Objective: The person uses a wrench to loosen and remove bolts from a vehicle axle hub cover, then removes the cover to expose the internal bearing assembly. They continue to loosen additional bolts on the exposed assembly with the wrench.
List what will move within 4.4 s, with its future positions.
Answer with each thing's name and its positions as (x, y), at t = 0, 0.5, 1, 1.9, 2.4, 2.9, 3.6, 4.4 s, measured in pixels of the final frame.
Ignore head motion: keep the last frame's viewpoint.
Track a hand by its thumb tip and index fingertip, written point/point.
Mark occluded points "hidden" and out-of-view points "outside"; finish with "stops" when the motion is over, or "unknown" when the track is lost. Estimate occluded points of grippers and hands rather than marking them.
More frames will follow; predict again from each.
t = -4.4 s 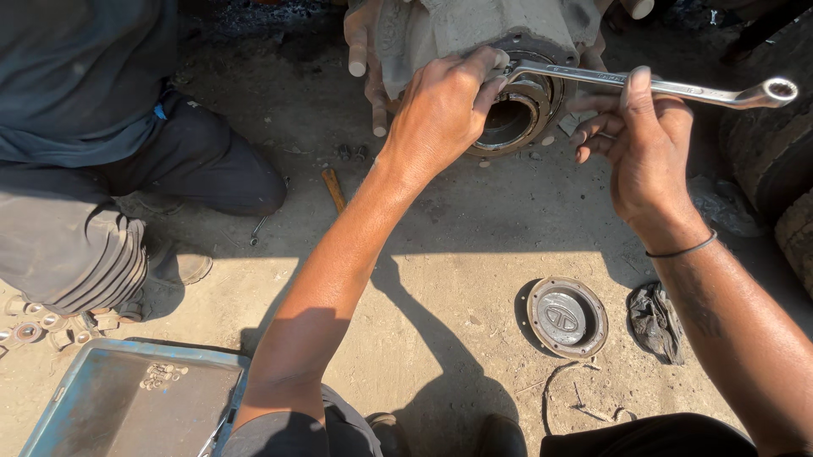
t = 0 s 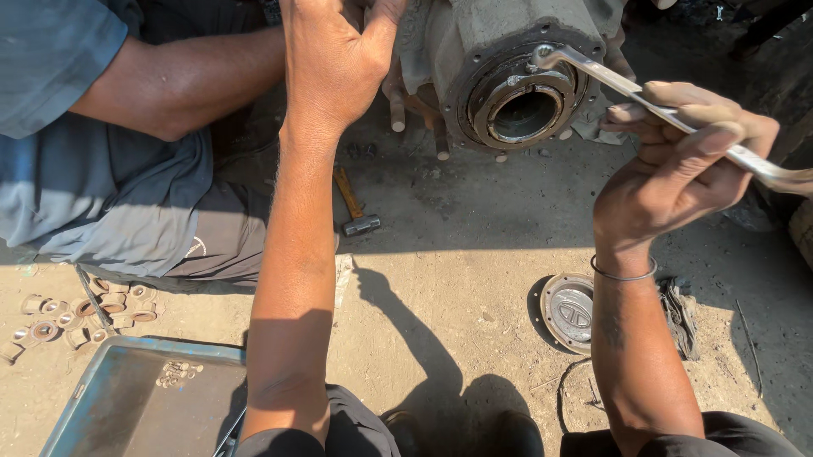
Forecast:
silver double-ended ring wrench: (686, 123) (571, 125) (602, 117) (660, 114) (527, 133) (624, 68) (507, 128) (556, 131)
right hand: (697, 140)/(663, 116) (563, 115)/(564, 111) (599, 132)/(599, 111) (694, 85)/(631, 86) (489, 124)/(516, 111) (698, 69)/(654, 65) (472, 129)/(498, 116) (529, 114)/(545, 102)

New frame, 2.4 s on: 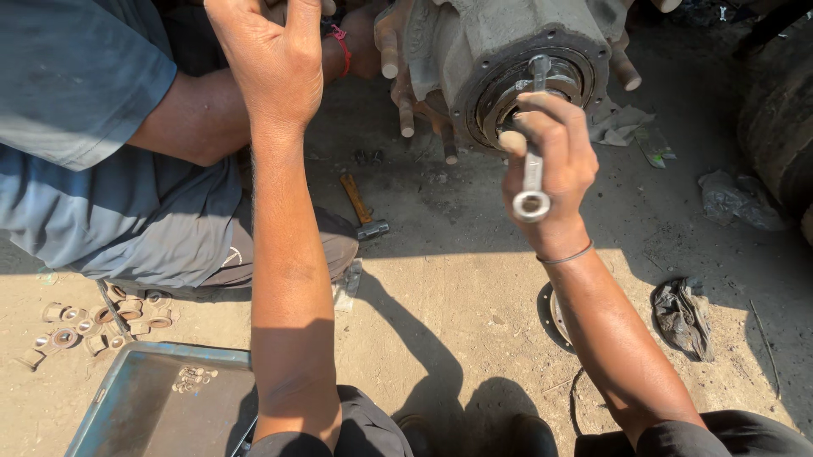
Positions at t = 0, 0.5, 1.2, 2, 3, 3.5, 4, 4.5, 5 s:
silver double-ended ring wrench: (535, 137) (633, 67) (515, 133) (564, 135) (505, 138) (517, 141) (528, 143) (541, 146) (520, 126)
left hand: outside outside/(287, 29) outside outside outside (340, 119)/(330, 94) (399, 125)/(390, 94) (360, 181)/(355, 172) (371, 182)/(364, 175)
right hand: (497, 130)/(523, 115) (710, 67)/(663, 64) (479, 134)/(506, 121) (537, 119)/(553, 106) (473, 146)/(499, 137) unknown

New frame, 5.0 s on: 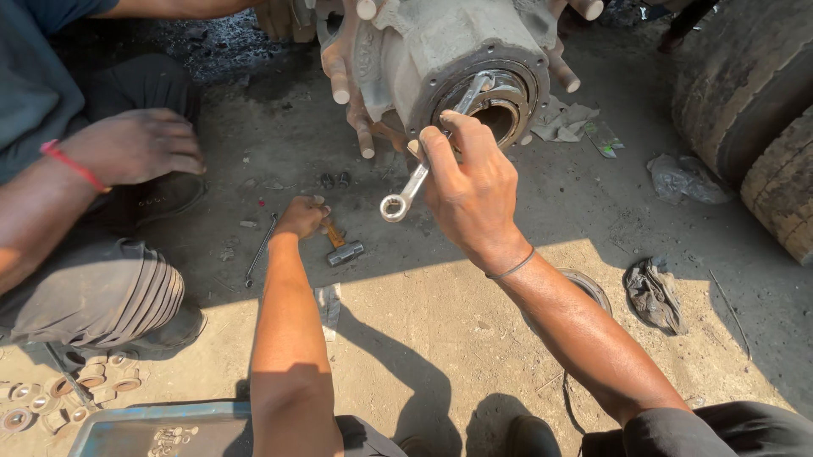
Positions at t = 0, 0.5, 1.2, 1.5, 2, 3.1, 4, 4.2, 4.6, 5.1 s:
silver double-ended ring wrench: (440, 142) (642, 114) (616, 71) (564, 124) (604, 109) (627, 64) (619, 80) (546, 132) (456, 143) (594, 69)
right hand: (429, 153)/(436, 137) (640, 119)/(621, 106) (649, 56)/(619, 68) (558, 126)/(556, 116) (589, 89)/(575, 87) (676, 74)/(629, 75) (665, 99)/(635, 93) (544, 148)/(547, 126) (424, 159)/(447, 147) (658, 60)/(616, 62)

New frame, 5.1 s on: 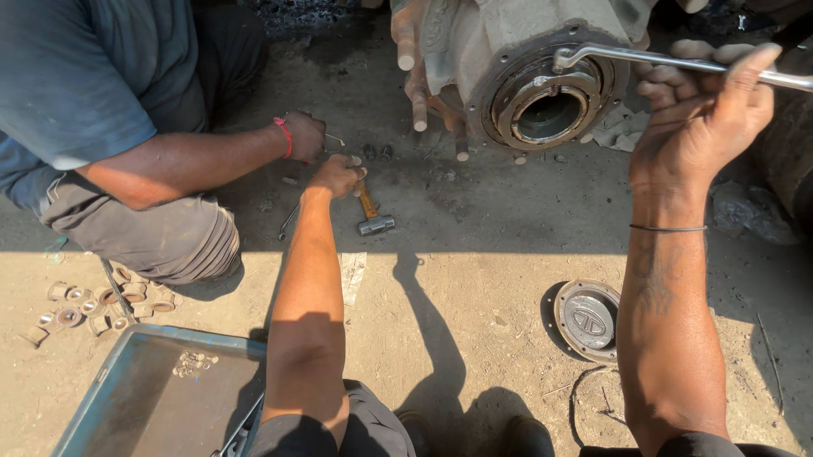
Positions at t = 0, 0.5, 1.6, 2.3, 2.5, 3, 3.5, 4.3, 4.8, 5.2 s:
silver double-ended ring wrench: (699, 65) (548, 113) hidden (567, 139) (555, 137) (762, 83) (670, 122) (702, 113) (596, 137) (777, 62)
left hand: (365, 167)/(360, 159) (366, 162)/(361, 154) (382, 122)/(383, 121) (567, 95)/(601, 46) (565, 105)/(605, 47) (593, 80)/(613, 43) (576, 79)/(604, 43) (580, 76)/(606, 42) (581, 77)/(601, 48) (600, 67)/(627, 33)
right hand: (781, 63)/(726, 61) (511, 113)/(539, 107) unknown

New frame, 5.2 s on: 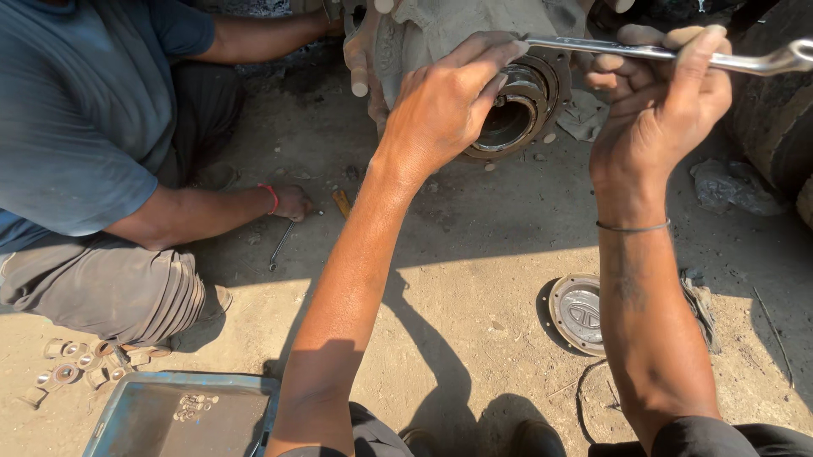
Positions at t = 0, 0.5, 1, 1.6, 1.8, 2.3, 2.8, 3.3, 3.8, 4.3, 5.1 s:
silver double-ended ring wrench: (666, 55) (488, 152) (509, 151) (609, 122) (457, 155) (608, 123) (602, 39) (685, 9) (537, 158) (515, 140) (514, 139)
left hand: (500, 80)/(517, 45) (485, 97)/(505, 56) (478, 97)/(506, 55) (481, 96)/(507, 50) (474, 109)/(504, 59) (484, 94)/(509, 50) (491, 100)/(512, 59) (528, 128)/(528, 140) (561, 32)/(564, 9) (560, 43)/(550, 26) (553, 42)/(525, 38)
right hand: (718, 33)/(669, 43) (486, 157)/(505, 136) (502, 155)/(514, 146) (599, 137)/(593, 122) (437, 178)/(466, 158) (593, 134)/(589, 122) (695, 7)/(657, 31) (663, 10)/(661, 38) (553, 97)/(535, 92) (537, 83)/(523, 86) (530, 83)/(517, 84)

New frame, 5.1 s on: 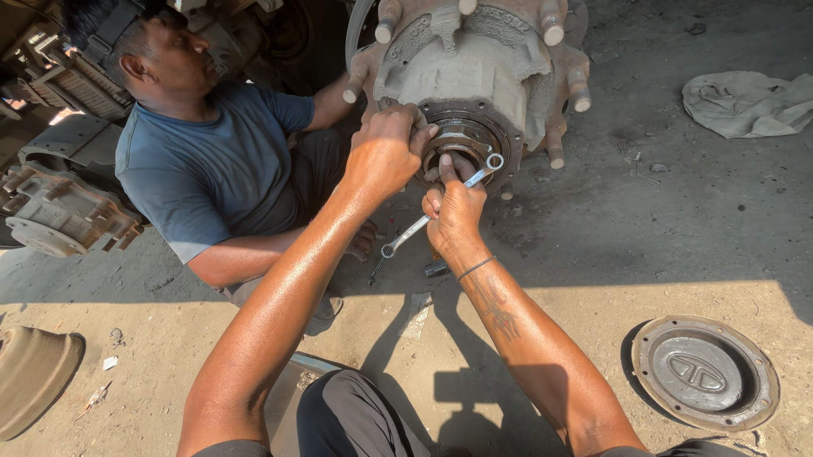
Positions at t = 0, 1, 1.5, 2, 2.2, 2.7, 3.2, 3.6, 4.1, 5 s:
left hand: (433, 130)/(417, 130) (427, 131)/(423, 122) (427, 131)/(410, 127) (429, 128)/(398, 139) (420, 136)/(400, 138) (425, 128)/(395, 136) (424, 130)/(398, 132) (416, 140)/(397, 132) (424, 136)/(398, 130) (416, 141)/(393, 121)
right hand: (446, 157)/(439, 158) (440, 156)/(433, 156) (438, 159)/(431, 160) (434, 160)/(427, 164) (433, 160)/(427, 162) (432, 158)/(425, 164) (433, 159)/(425, 165) (430, 161)/(425, 161) (427, 167)/(420, 168) (423, 167)/(420, 169)

